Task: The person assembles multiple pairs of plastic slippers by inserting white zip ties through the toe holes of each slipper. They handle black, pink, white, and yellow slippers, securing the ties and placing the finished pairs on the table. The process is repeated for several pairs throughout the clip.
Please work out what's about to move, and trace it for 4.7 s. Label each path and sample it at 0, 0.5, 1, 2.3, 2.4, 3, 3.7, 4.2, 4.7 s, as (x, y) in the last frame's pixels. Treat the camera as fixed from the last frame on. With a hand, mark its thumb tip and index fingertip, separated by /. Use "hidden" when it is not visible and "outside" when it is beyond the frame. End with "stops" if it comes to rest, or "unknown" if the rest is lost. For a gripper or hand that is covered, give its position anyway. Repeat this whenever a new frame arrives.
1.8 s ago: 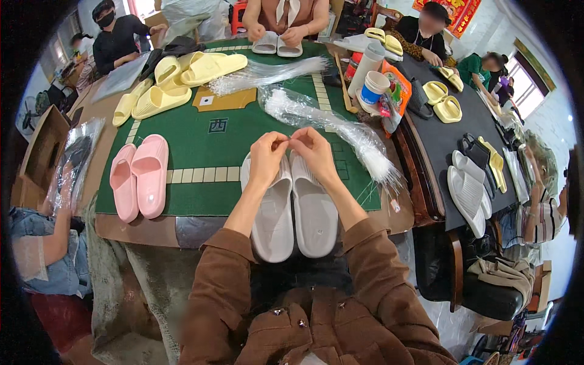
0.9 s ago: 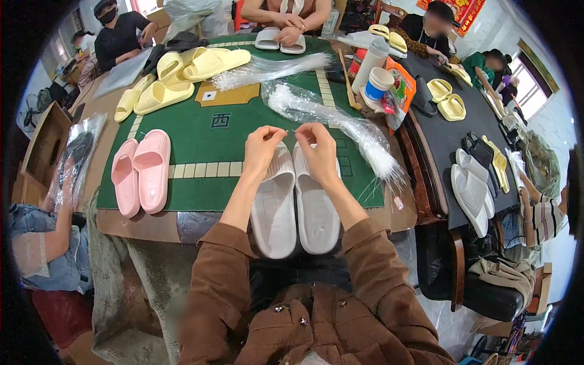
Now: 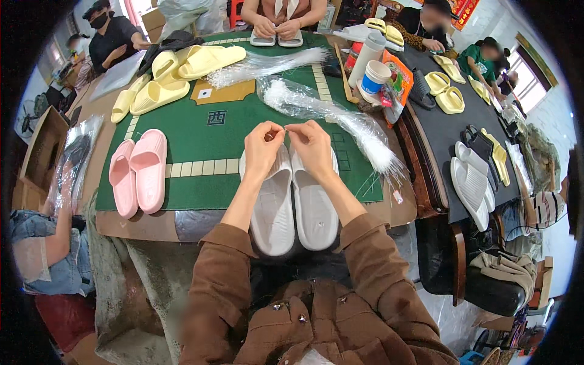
pair of light gray slippers: (293, 196) (293, 196) (293, 196) (281, 184) (271, 186) (143, 163) (133, 170) stops
pair of light gray slippers: (473, 183) (473, 183) (473, 183) (445, 196) (434, 193) (272, 170) (270, 172) stops
thin white zip tie: hidden hidden hidden hidden hidden hidden (363, 181) (486, 218) (376, 193)
left hand: (283, 132)/(281, 133) (282, 132)/(283, 133) (279, 133)/(278, 131) (283, 199)/(277, 174) (274, 197)/(270, 172) (135, 170)/(137, 153) (273, 132)/(279, 114) (347, 142)/(350, 126) (364, 199)/(373, 192)
right hand: (292, 133)/(289, 129) (293, 133)/(292, 131) (289, 132)/(289, 126) (455, 186)/(459, 183) (447, 189)/(450, 184) (258, 159)/(269, 158) (371, 187)/(368, 181) (513, 224)/(510, 214) (403, 187)/(384, 175)

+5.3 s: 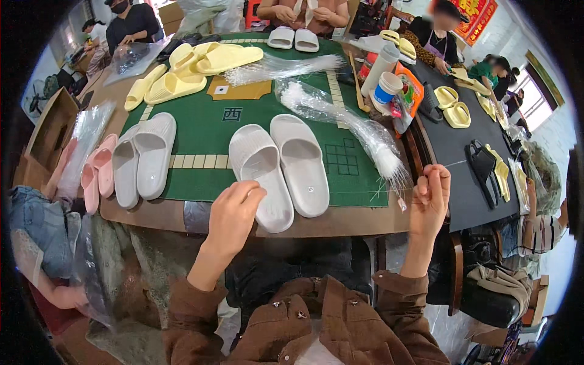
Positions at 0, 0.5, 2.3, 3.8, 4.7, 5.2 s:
pair of light gray slippers: (278, 171) (280, 169) (286, 184) stops
thin white zip tie: (338, 189) (298, 163) (293, 203) (297, 188) (301, 178) (313, 137)
left hand: (256, 201)/(262, 192) (293, 180)/(266, 152) (300, 173)/(282, 175) (298, 179)/(282, 168) (306, 193)/(281, 180) (305, 193)/(285, 174)
right hand: (437, 171)/(436, 165) (307, 163)/(303, 161) (299, 226)/(300, 206) (313, 202)/(305, 191) (313, 186)/(312, 176) (326, 144)/(319, 140)

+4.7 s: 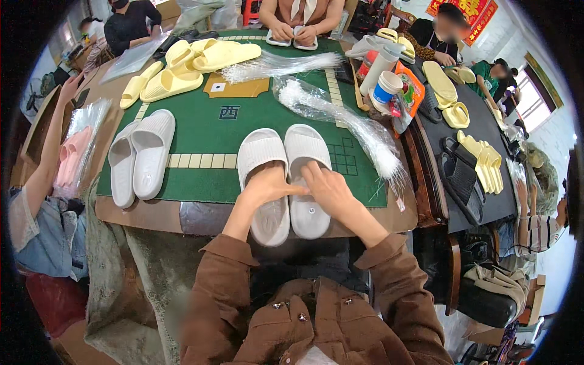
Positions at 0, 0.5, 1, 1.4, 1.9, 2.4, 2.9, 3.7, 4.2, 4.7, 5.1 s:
pair of light gray slippers: (286, 182) (286, 184) (288, 182) (284, 183) (288, 186) (288, 187) (292, 190) stops
thin white zip tie: (299, 178) (313, 137) (303, 127) (269, 128) (261, 135) (269, 132) (293, 127) (298, 117) (292, 119) stops
left hand: (304, 193)/(279, 179) (303, 193)/(282, 173) (304, 184)/(283, 173) (273, 162)/(268, 145) (279, 158)/(278, 140) (282, 160)/(280, 137) (285, 185)/(282, 171) (299, 121)/(299, 124) (286, 119)/(290, 122) (286, 123)/(288, 126) (291, 124)/(292, 128)
right hand: (312, 186)/(311, 176) (325, 144)/(318, 140) (304, 131)/(308, 129) (273, 125)/(273, 126) (263, 132)/(269, 130) (269, 129)/(276, 130) (296, 116)/(301, 118) (302, 116)/(305, 116) (301, 120)/(299, 118) stops

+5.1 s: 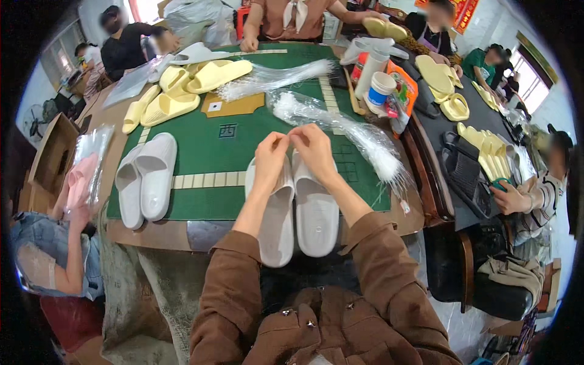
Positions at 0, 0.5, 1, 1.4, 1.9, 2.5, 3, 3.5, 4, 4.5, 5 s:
pair of light gray slippers: (294, 206) (294, 206) (294, 206) (294, 206) (273, 199) (176, 175) (155, 179) stops
pair of black slippers: (466, 173) (466, 173) (466, 173) (466, 173) (470, 181) (304, 192) (304, 200) (299, 191) (286, 194) (293, 189) (297, 185)
thin white zip tie: hidden hidden hidden hidden hidden hidden hidden hidden hidden (396, 193) (413, 187)
left hand: (286, 137)/(288, 141) (283, 141)/(284, 145) (282, 141)/(280, 126) (295, 221)/(297, 195) (277, 204)/(277, 182) (173, 175)/(175, 158) (174, 170)/(168, 152) (322, 214)/(319, 196) (289, 210)/(288, 204) (299, 203)/(298, 198) (356, 153)/(367, 136)
right hand: (294, 136)/(293, 133) (290, 139)/(289, 140) (317, 143)/(315, 134) (481, 192)/(488, 181) (478, 171)/(481, 166) (299, 179)/(311, 174) (300, 145)/(296, 141) (296, 120)/(295, 118) (451, 208)/(452, 206) (403, 210)/(396, 205) (427, 193)/(422, 191)

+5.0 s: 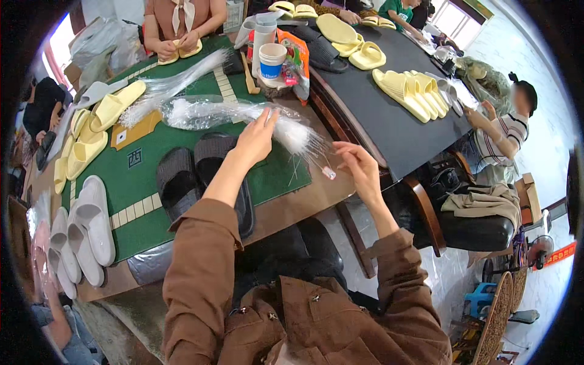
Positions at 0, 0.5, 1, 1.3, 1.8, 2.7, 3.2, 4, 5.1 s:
pair of black slippers: (203, 187) (203, 187) (203, 187) (203, 187) (205, 192) (215, 196) (216, 197) (213, 200) (218, 203)
thin white zip tie: (328, 151) (474, 192) (350, 221) (269, 230) (214, 184) (217, 181) (215, 168) (187, 155) (183, 160)
left hand: (262, 134)/(270, 114) (269, 126)/(273, 111) (303, 253)/(312, 246) (203, 244)/(208, 233) (209, 190)/(180, 175) (221, 184)/(205, 182) (223, 183)/(208, 186) (199, 192)/(191, 183) (196, 190)/(193, 167)
right hand: (346, 153)/(340, 152) (518, 200)/(515, 191) (419, 184)/(414, 176) (412, 165)/(412, 153) (216, 183)/(214, 174) (214, 175)/(219, 178) (224, 168)/(220, 164) (186, 145)/(189, 144) (183, 153)/(187, 151)

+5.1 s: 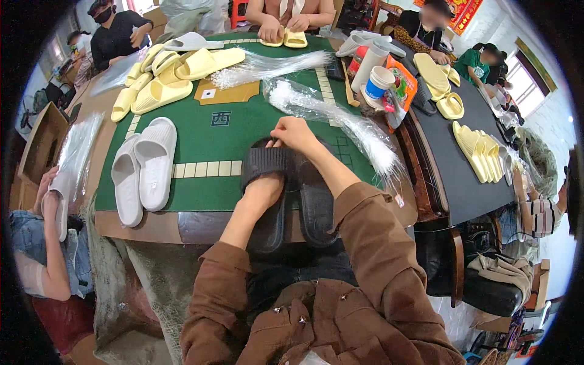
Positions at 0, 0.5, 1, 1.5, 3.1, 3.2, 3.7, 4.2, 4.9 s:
thin white zip tie: (273, 139) (296, 132) (292, 117) (289, 123) (287, 127) (288, 127) (287, 127) (286, 127) hidden
left hand: (277, 171)/(281, 149) (282, 195)/(283, 185) (292, 123)/(293, 125) (283, 121)/(287, 125) (283, 128)/(279, 131) (283, 128)/(279, 131) (283, 128)/(279, 129) (285, 129)/(283, 132) (285, 144)/(280, 130)
right hand: (274, 132)/(278, 132) (300, 119)/(302, 120) (297, 117)/(297, 115) (296, 121)/(296, 121) (293, 130)/(293, 127) (293, 130)/(293, 127) (294, 130)/(293, 127) (291, 129)/(291, 129) (419, 138)/(417, 132)

